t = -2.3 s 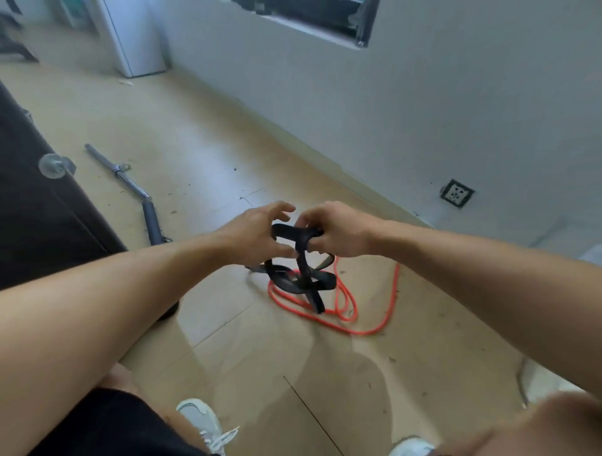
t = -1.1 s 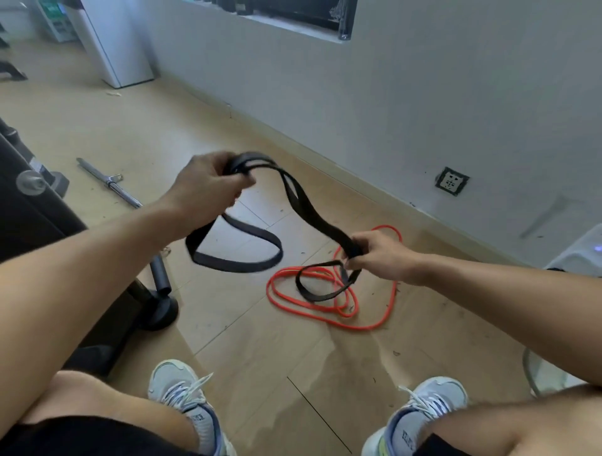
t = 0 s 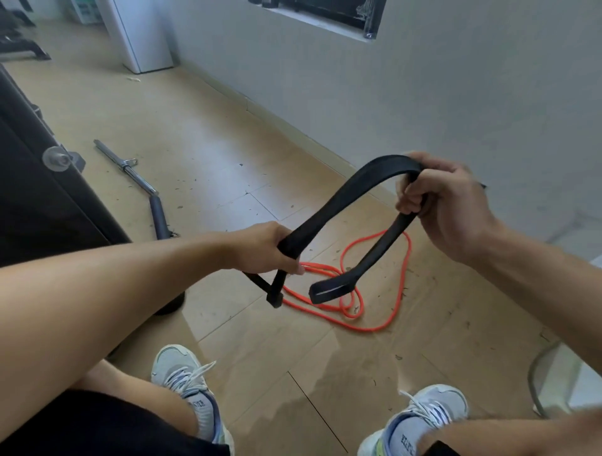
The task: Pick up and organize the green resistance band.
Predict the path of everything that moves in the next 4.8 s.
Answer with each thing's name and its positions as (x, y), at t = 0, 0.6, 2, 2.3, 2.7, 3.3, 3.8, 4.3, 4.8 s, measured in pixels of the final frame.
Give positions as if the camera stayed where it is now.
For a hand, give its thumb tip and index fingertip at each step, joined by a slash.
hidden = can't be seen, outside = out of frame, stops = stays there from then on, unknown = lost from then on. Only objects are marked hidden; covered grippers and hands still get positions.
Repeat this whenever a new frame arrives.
black resistance band: (346, 193) (322, 239) (325, 219) (352, 206) (348, 206) (339, 199) (337, 203) (334, 203) (333, 196)
left hand: (303, 271)/(287, 265) (293, 235)/(289, 238) (250, 197)/(249, 201) (255, 252)/(260, 234) (346, 234)/(342, 222) (341, 212)/(337, 202) (343, 215)/(341, 208) (339, 215)/(337, 207) (341, 207)/(338, 201)
right hand: (409, 194)/(390, 180) (396, 289)/(387, 278) (369, 253)/(372, 243) (356, 218)/(366, 190) (334, 218)/(352, 190) (340, 222)/(352, 189) (340, 234)/(337, 220) stops

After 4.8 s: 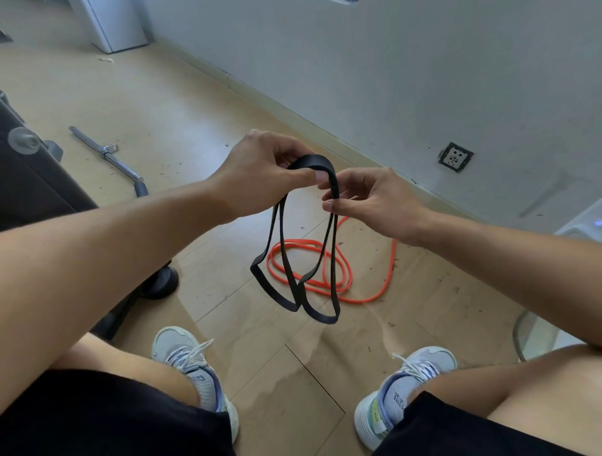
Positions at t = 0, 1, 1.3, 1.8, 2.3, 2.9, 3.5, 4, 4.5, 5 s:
black resistance band: (315, 164) (341, 193) (343, 190) (341, 188) (325, 184) (311, 205) (318, 217) (316, 208) (310, 214) (308, 209)
left hand: (324, 174)/(320, 169) (352, 158)/(348, 155) (353, 150)/(345, 149) (354, 143)/(346, 145) (323, 112)/(318, 113) (212, 195)/(212, 192) (317, 233)/(323, 194) (314, 215)/(310, 212) (300, 219)/(304, 216) (297, 214)/(299, 212)
right hand: (326, 205)/(322, 189) (295, 266)/(293, 238) (292, 254)/(289, 232) (285, 252)/(283, 226) (291, 241)/(286, 236) (324, 229)/(320, 219) (316, 231)/(329, 204) (321, 237)/(321, 211) (320, 236)/(307, 216) (332, 231)/(319, 227)

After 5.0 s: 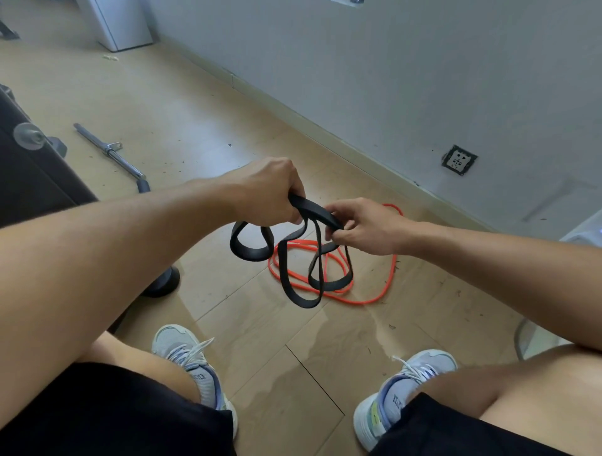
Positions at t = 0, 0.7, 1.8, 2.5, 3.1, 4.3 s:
black resistance band: (310, 210) (310, 207) (310, 203) (312, 205) (311, 206) (322, 186)
left hand: (299, 214)/(302, 212) (303, 213)/(306, 209) (305, 206)/(304, 202) (300, 208)/(304, 204) (299, 208)/(304, 204) (308, 202)/(306, 193)
right hand: (334, 232)/(321, 228) (312, 253)/(326, 245) (319, 233)/(312, 219) (320, 240)/(334, 231) (319, 243)/(330, 227) (334, 199)/(330, 190)

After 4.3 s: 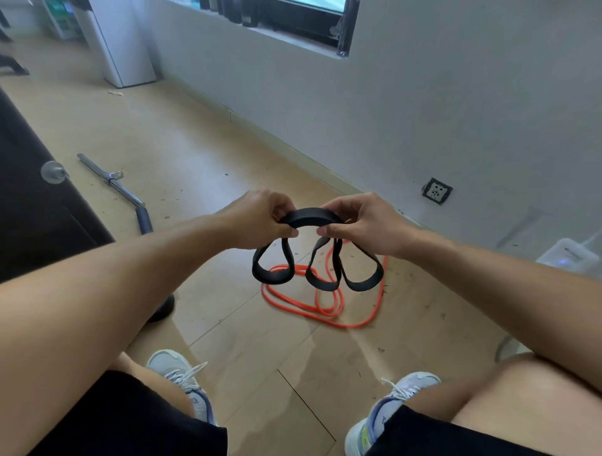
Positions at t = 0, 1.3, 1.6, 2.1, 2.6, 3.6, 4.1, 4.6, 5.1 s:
black resistance band: (310, 217) (361, 186) outside outside outside outside outside outside outside
left hand: (298, 231)/(296, 223) (368, 147)/(369, 143) outside outside outside outside outside outside outside
right hand: (321, 229)/(317, 220) (384, 148)/(374, 146) outside unknown

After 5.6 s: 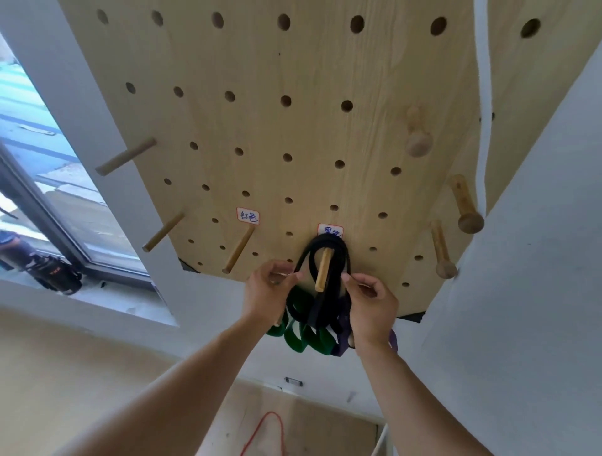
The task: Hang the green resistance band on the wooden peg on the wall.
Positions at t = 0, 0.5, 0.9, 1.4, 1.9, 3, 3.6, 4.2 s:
red resistance band: (267, 418) (267, 418) (267, 418) (267, 418) outside outside outside outside
left hand: (299, 272)/(295, 269) (206, 369)/(204, 372) outside outside outside outside outside outside
right hand: (346, 277)/(351, 279) (302, 336)/(302, 337) outside outside outside outside outside outside

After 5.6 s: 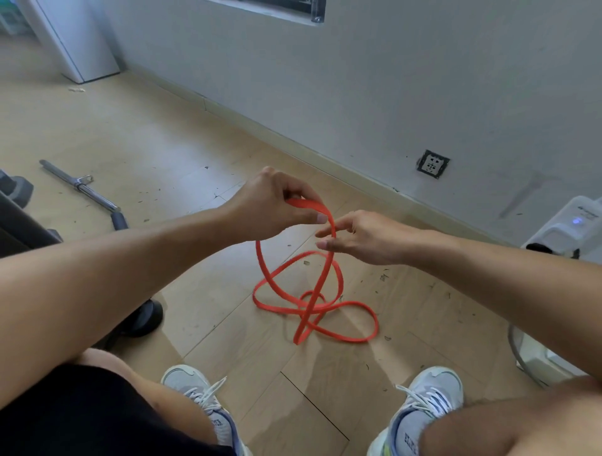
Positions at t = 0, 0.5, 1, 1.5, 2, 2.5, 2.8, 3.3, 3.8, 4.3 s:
red resistance band: (315, 287) (321, 293) (306, 267) (337, 225) (332, 208) (337, 196) (339, 185) (327, 187) (334, 201) (318, 188)
left hand: (326, 214)/(325, 207) (339, 183)/(338, 167) (315, 157)/(326, 128) (185, 181)/(188, 165) (338, 224)/(336, 205) (273, 123)/(275, 129) (244, 187)/(243, 195) (300, 251)/(297, 219) (326, 209)/(328, 211) (320, 185)/(323, 185)
right hand: (314, 239)/(312, 239) (290, 269)/(291, 261) (290, 258)/(304, 258) (358, 244)/(355, 242) (323, 221)/(318, 209) (361, 243)/(355, 242) (369, 205)/(368, 197) (332, 201)/(327, 187) (343, 215)/(333, 202) (332, 215)/(332, 202)

